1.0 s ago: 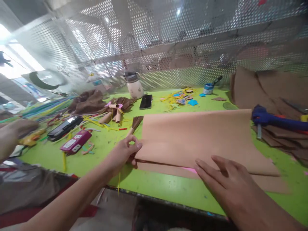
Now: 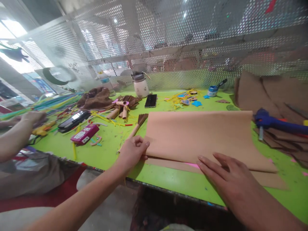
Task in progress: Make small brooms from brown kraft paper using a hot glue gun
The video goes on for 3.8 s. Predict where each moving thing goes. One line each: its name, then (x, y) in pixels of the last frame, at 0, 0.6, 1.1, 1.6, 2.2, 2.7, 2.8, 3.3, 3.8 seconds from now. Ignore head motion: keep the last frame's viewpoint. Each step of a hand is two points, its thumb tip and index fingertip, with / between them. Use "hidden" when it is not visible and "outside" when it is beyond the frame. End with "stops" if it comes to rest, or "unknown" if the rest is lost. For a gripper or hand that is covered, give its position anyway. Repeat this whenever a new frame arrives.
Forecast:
large kraft paper sheet: (198, 137) (199, 138) (199, 139) (198, 138) (195, 137) (191, 135) (189, 135) (189, 134) (191, 133)
left hand: (152, 142)/(145, 146) (148, 147)/(145, 148) (148, 147)/(148, 151) (161, 171)/(161, 155) (168, 175)/(172, 160) (184, 178)/(181, 160) (184, 177)/(182, 159) (185, 175)/(181, 158) (167, 173)/(166, 154)
right hand: (224, 183)/(198, 165) (226, 185)/(199, 165) (226, 184)/(199, 167) (228, 185)/(199, 166) (223, 182)/(198, 164) (216, 180)/(193, 162) (215, 178)/(193, 161) (255, 180)/(231, 163) (287, 186)/(263, 165)

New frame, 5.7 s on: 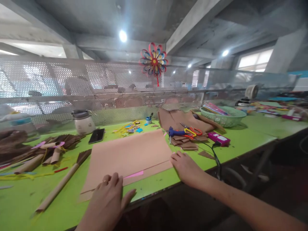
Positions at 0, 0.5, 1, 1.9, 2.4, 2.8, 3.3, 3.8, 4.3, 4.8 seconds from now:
orange utility knife: (187, 137) (187, 137) (187, 137) (186, 136) (193, 129) (180, 141) (189, 157) (189, 155) (191, 163) (188, 165)
right hand: (177, 165)/(172, 164) (194, 132)/(192, 137) (188, 127)/(189, 126) (189, 138)/(189, 137) (196, 129)/(196, 131) (191, 141)/(186, 140) (199, 156)/(197, 155) (202, 154)/(199, 152) (201, 161)/(197, 161) (195, 169)/(186, 163)

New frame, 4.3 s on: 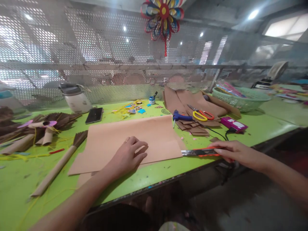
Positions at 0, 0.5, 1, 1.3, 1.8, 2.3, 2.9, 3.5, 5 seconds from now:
orange utility knife: (205, 153) (201, 155) (200, 156) (200, 157) (198, 159) (192, 161) (185, 163) (173, 164) (174, 157)
left hand: (146, 153)/(148, 147) (147, 152)/(151, 149) (148, 152)/(151, 149) (148, 153)/(151, 150) (149, 153)/(152, 150) (149, 152)/(152, 150) (148, 152)/(152, 150) (148, 151)/(151, 149) (139, 155)/(144, 154)
right hand: (215, 150)/(207, 148) (205, 158)/(194, 150) (212, 161)/(200, 153) (211, 162)/(198, 153) (208, 164)/(196, 155) (201, 166)/(189, 157) (196, 169)/(185, 160) (182, 168)/(174, 161) (178, 160)/(171, 153)

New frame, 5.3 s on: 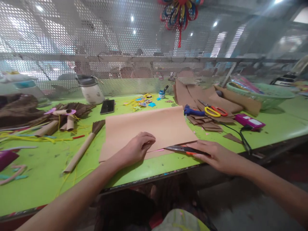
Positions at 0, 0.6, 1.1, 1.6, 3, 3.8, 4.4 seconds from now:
orange utility knife: (187, 150) (181, 154) (168, 154) (171, 152) (163, 154) (151, 159) (140, 165)
left hand: (154, 143)/(158, 143) (154, 142)/(157, 143) (154, 142)/(156, 141) (131, 153)/(136, 153) (135, 153)/(139, 155) (122, 154)/(129, 153) (122, 155)/(129, 154)
right hand: (195, 155)/(185, 147) (188, 158)/(178, 151) (174, 158)/(167, 151) (177, 154)/(168, 149) (168, 156)/(160, 150) (159, 162)/(152, 155) (148, 166)/(142, 160)

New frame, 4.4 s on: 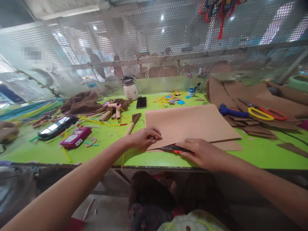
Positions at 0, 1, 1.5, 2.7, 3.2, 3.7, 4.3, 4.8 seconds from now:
large kraft paper sheet: (183, 125) (186, 126) (185, 126) (182, 120) (181, 119) (183, 114) (179, 112) (174, 100)
orange utility knife: (176, 150) (169, 153) (167, 165) (235, 102) (247, 111) stops
left hand: (156, 141)/(162, 141) (158, 141)/(163, 140) (157, 141)/(162, 140) (162, 141)/(161, 135) (157, 141)/(159, 132) (172, 138)/(169, 130) (164, 129)/(170, 116) (163, 125)/(163, 118)
right hand: (181, 153)/(174, 148) (172, 155)/(165, 150) (174, 168)/(165, 161) (235, 106)/(234, 104) (201, 143)/(197, 129) (201, 133)/(198, 134) (206, 116)/(195, 115) (206, 105)/(208, 112)

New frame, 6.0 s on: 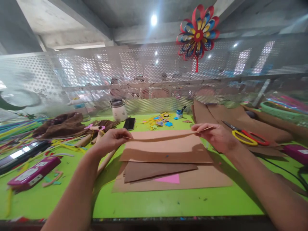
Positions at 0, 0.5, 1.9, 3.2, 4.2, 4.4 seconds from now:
kraft paper strip: (164, 136) (148, 158) (164, 161) (173, 152) (161, 164) (163, 162)
left hand: (131, 140)/(131, 141) (121, 122)/(129, 122) (158, 139)/(172, 148) (173, 170)/(182, 169) (164, 149)/(170, 148) (161, 144)/(171, 145)
right hand: (198, 133)/(198, 130) (179, 160)/(174, 166) (168, 150)/(169, 144) (188, 127)/(188, 133) (171, 168)/(160, 159) (172, 165)/(161, 156)

